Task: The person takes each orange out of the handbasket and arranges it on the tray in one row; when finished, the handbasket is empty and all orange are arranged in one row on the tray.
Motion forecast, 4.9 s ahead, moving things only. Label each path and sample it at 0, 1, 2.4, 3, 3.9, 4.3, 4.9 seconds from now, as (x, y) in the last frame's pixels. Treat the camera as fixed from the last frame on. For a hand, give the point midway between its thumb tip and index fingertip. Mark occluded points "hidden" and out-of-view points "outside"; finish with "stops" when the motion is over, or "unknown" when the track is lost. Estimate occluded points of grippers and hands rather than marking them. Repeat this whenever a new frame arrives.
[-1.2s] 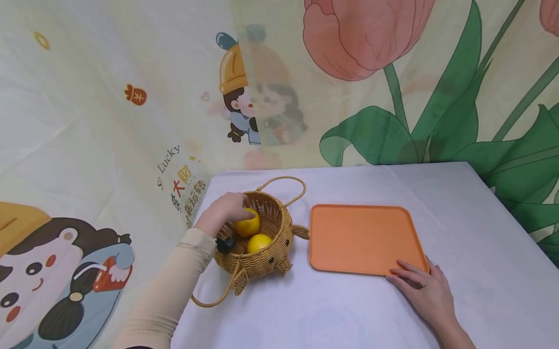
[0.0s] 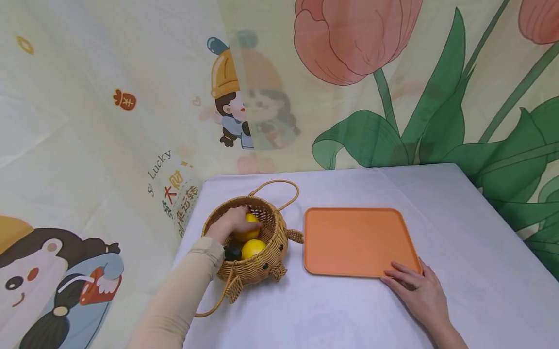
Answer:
yellow orange: (247, 228) (253, 218) (334, 229) (357, 237) (366, 235) (371, 223) (370, 217)
left hand: (253, 218) (260, 213) (340, 222) (364, 230) (370, 227) (373, 215) (372, 208)

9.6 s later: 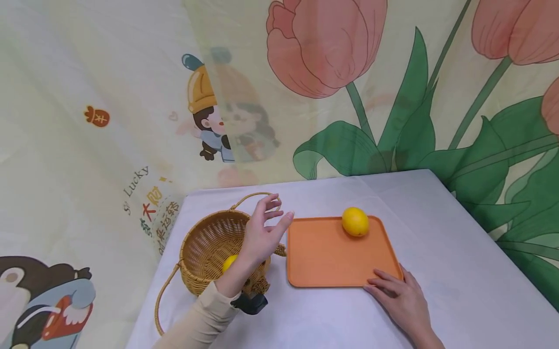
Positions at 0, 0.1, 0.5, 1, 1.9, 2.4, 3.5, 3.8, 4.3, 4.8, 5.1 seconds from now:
yellow orange: (232, 266) (232, 266) (232, 266) (232, 266) (232, 266) (232, 266) (238, 245) (238, 242) (238, 242) (242, 234) (236, 232)
left hand: (285, 204) (275, 201) (249, 190) (234, 203) (242, 243) (237, 262) (246, 239) (245, 233) (243, 235) (245, 227) (243, 228)

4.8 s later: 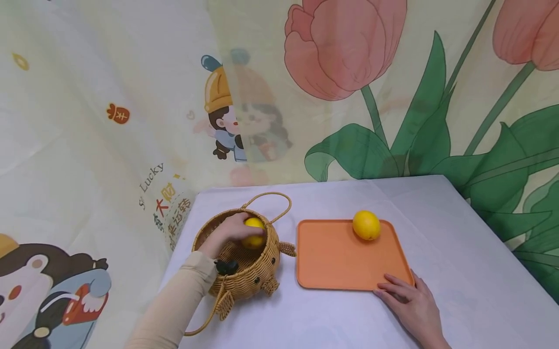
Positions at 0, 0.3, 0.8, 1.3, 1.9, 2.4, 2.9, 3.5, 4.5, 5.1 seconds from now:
yellow orange: (253, 233) (248, 231) (249, 224) (267, 221) (293, 235) (310, 245) (318, 248) (321, 248) (328, 253) (328, 243)
left hand: (256, 226) (255, 227) (254, 218) (272, 215) (297, 228) (316, 239) (324, 242) (327, 242) (335, 248) (331, 236)

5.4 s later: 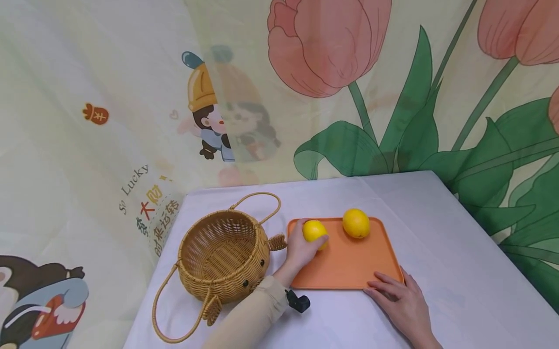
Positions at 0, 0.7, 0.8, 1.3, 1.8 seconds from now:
yellow orange: (314, 235) (312, 220) stops
left hand: (317, 228) (312, 214) stops

